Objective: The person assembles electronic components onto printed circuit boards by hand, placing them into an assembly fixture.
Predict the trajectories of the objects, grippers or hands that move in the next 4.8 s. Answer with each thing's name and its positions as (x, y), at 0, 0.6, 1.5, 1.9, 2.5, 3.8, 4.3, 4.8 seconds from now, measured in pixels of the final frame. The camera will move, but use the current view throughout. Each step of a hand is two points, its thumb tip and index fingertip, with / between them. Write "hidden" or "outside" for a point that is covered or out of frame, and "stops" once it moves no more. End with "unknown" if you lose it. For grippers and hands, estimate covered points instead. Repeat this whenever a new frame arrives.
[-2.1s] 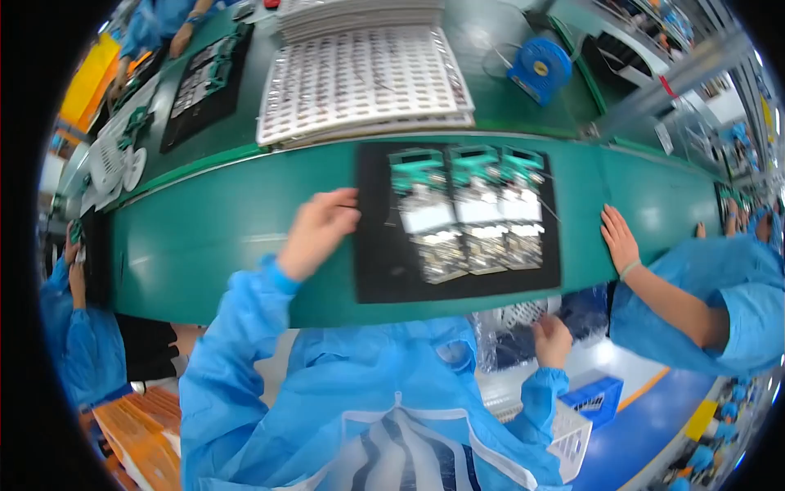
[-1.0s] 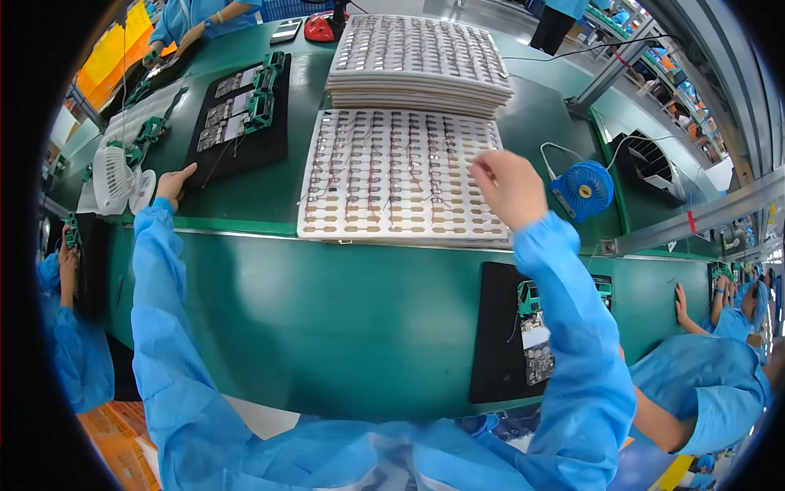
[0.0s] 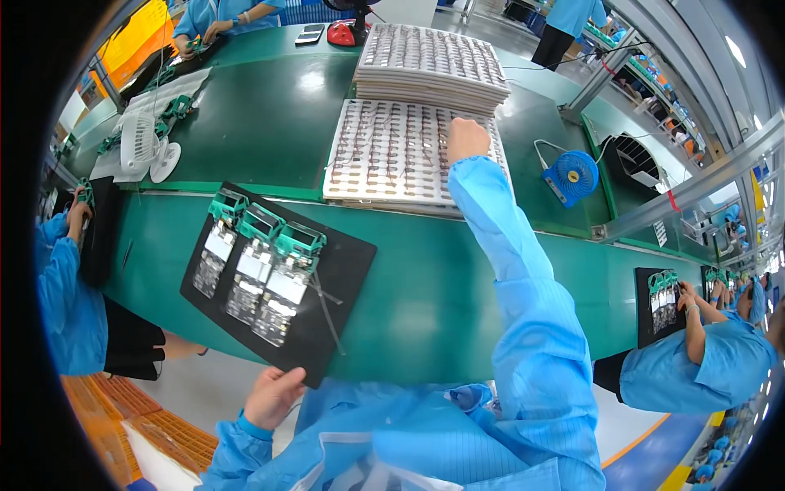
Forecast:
black tray with three circuit boards: (275, 280) (413, 295) (433, 300) stops
bunch of small wired speakers: hidden (509, 192) (476, 271) (469, 282) (469, 287) (433, 279) (429, 265) (429, 266)
left hand: (298, 373)/(302, 367) (493, 367)/(497, 375) (466, 263)/(472, 252) (464, 261)/(465, 257) (458, 275)/(469, 263) (422, 271)/(428, 264) (423, 256)/(426, 251) (410, 268)/(427, 254)
right hand: (455, 135)/(455, 137) (521, 207)/(513, 205) (478, 287)/(477, 284) (477, 291)/(477, 286) (476, 293)/(473, 292) (441, 285)/(433, 284) (431, 279)/(436, 281) (434, 281)/(439, 283)

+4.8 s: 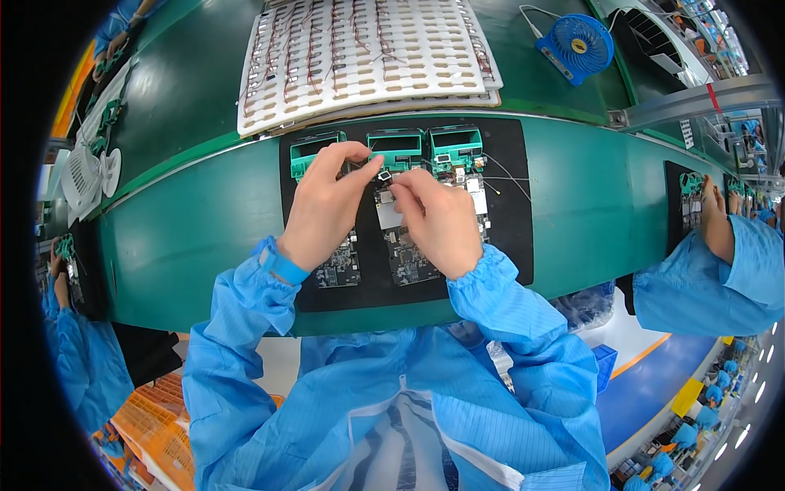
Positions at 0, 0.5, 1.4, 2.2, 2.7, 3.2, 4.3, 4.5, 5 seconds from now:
bunch of small wired speakers: (384, 176) (354, 193) (311, 172) hidden hidden hidden hidden hidden hidden
left hand: (360, 183)/(376, 163) (328, 200)/(336, 177) (301, 171)/(303, 162) (287, 194)/(307, 162) (282, 193)/(312, 162) (282, 179)/(309, 161) (292, 161)/(288, 158) (309, 191)/(308, 187) (283, 237)/(281, 209)
right hand: (395, 193)/(402, 193) (372, 205)/(377, 202) (319, 186)/(328, 185) (344, 190)/(345, 186) (445, 156)/(462, 162) (470, 136)/(477, 143) (420, 139)/(423, 143) (380, 198)/(380, 194) (561, 260)/(563, 263)

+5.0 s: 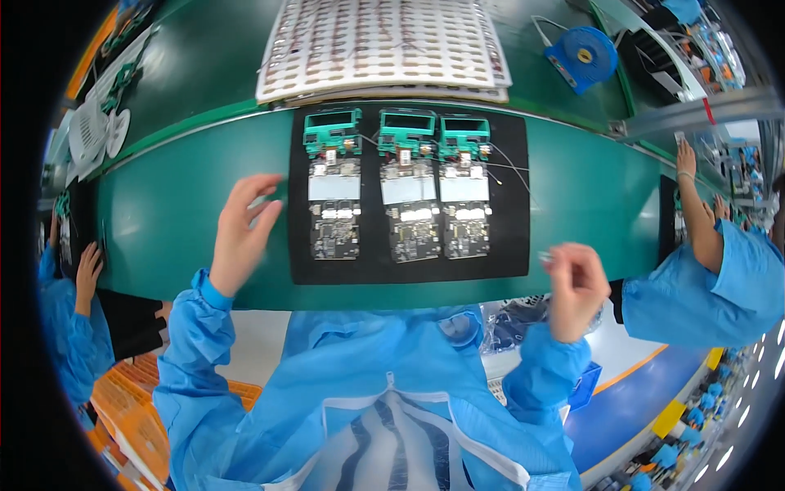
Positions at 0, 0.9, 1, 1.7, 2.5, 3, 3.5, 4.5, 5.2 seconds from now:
black tray with three circuit boards: (408, 196) (384, 189) (403, 170) stops
black tray with three circuit boards: hidden (62, 214) (62, 214) (62, 214) (160, 186) (181, 195) (239, 185) (258, 183) (258, 183)
bunch of small wired speakers: hidden hidden hidden hidden hidden outside (227, 110) (252, 151) (253, 147)
left hand: (280, 208)/(281, 180) (343, 204)/(367, 175) (332, 213)/(355, 187) (169, 242)/(173, 233) (124, 190)/(122, 182) (127, 196)/(133, 193) (160, 203)/(163, 189) (237, 154)/(241, 137) (240, 145)/(240, 138)
right hand: (553, 256)/(555, 259) (422, 301)/(442, 287) (425, 295)/(434, 294) (241, 83)/(249, 80) (327, 7)/(329, 7) outside (232, 118)/(236, 120) (269, 172)/(267, 161) (270, 163)/(263, 155)

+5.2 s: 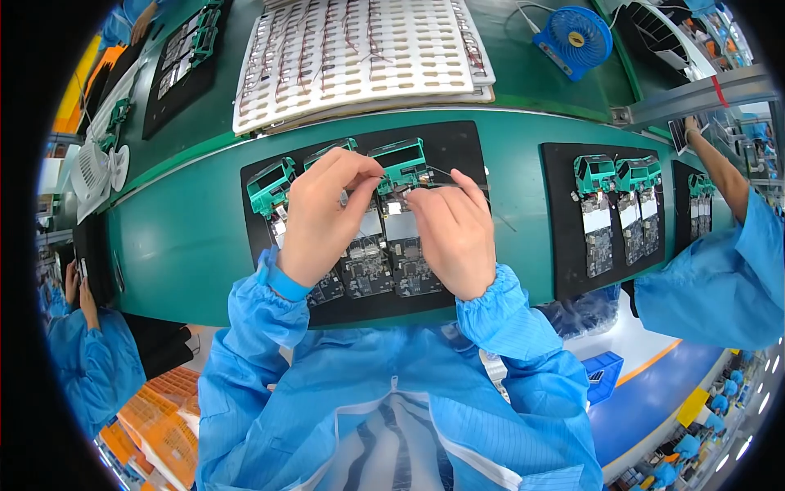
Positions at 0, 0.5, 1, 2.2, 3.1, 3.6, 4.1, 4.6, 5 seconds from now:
bunch of small wired speakers: (395, 184) (399, 186) (404, 193) (322, 218) (334, 188) (325, 188) (316, 207) (274, 227) (271, 201)
left hand: (371, 182)/(373, 172) (378, 184)/(381, 177) (368, 204)/(385, 179) (308, 229)/(305, 213) (321, 193)/(322, 179) (309, 185)/(313, 172) (295, 214)/(307, 177) (261, 231)/(263, 219) (261, 204)/(259, 191)
right hand: (422, 205)/(416, 196) (431, 201)/(427, 194) (428, 202)/(428, 198) (343, 224)/(344, 222) (347, 212)/(348, 206) (337, 207)/(341, 202) (331, 216)/(334, 208) (289, 234)/(289, 229) (290, 214)/(290, 212)

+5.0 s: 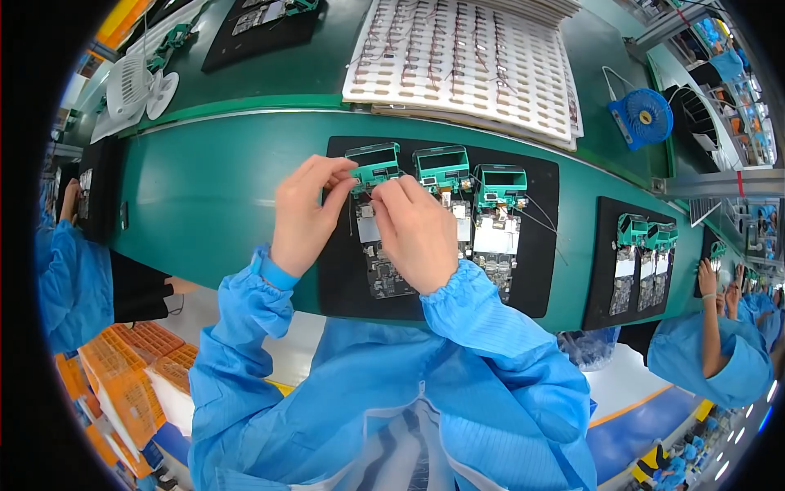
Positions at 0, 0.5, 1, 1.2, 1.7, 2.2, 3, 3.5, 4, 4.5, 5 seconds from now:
left hand: (349, 183)/(354, 170) (340, 200)/(354, 184) (337, 195)/(354, 176) (334, 196)/(357, 173) (328, 189)/(353, 176) (328, 186)/(343, 176) (405, 180)/(414, 173) (396, 199)/(416, 182) (406, 174)/(414, 169) (454, 236)/(463, 233) (325, 216)/(329, 209)
right hand: (380, 203)/(382, 201) (430, 218)/(430, 209) (482, 210)/(488, 211) (484, 200)/(492, 202) (434, 191)/(440, 193) (419, 192)/(422, 185) (443, 185)/(450, 183) (454, 199)/(461, 197) (446, 207)/(457, 205) (477, 242)/(484, 242) (577, 220)/(578, 212)

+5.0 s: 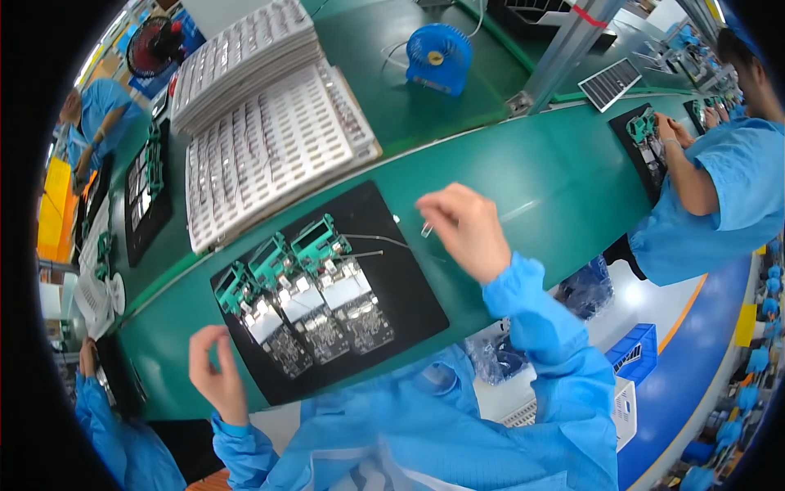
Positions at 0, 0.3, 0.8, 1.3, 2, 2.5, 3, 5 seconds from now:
black tray with three circuit boards: (325, 297) (325, 297) (317, 302) (320, 311) (271, 333) (271, 333) (271, 333) hidden
black tray with three circuit boards: (147, 184) (147, 184) (147, 184) hidden hidden hidden hidden (107, 288)
left hand: (223, 341)/(222, 335) (232, 365)/(223, 349) (226, 344)/(228, 336) (235, 325)/(240, 317) (199, 305)/(212, 277) (99, 340)/(99, 326) (100, 317)/(102, 311) (107, 351)/(108, 353)
right hand: (422, 215)/(416, 208) (401, 220)/(401, 215) (425, 229)/(425, 228) (476, 338)/(482, 327) (270, 389)/(277, 364) (138, 368)/(138, 341) (134, 373)/(136, 351) (183, 393)/(184, 394)

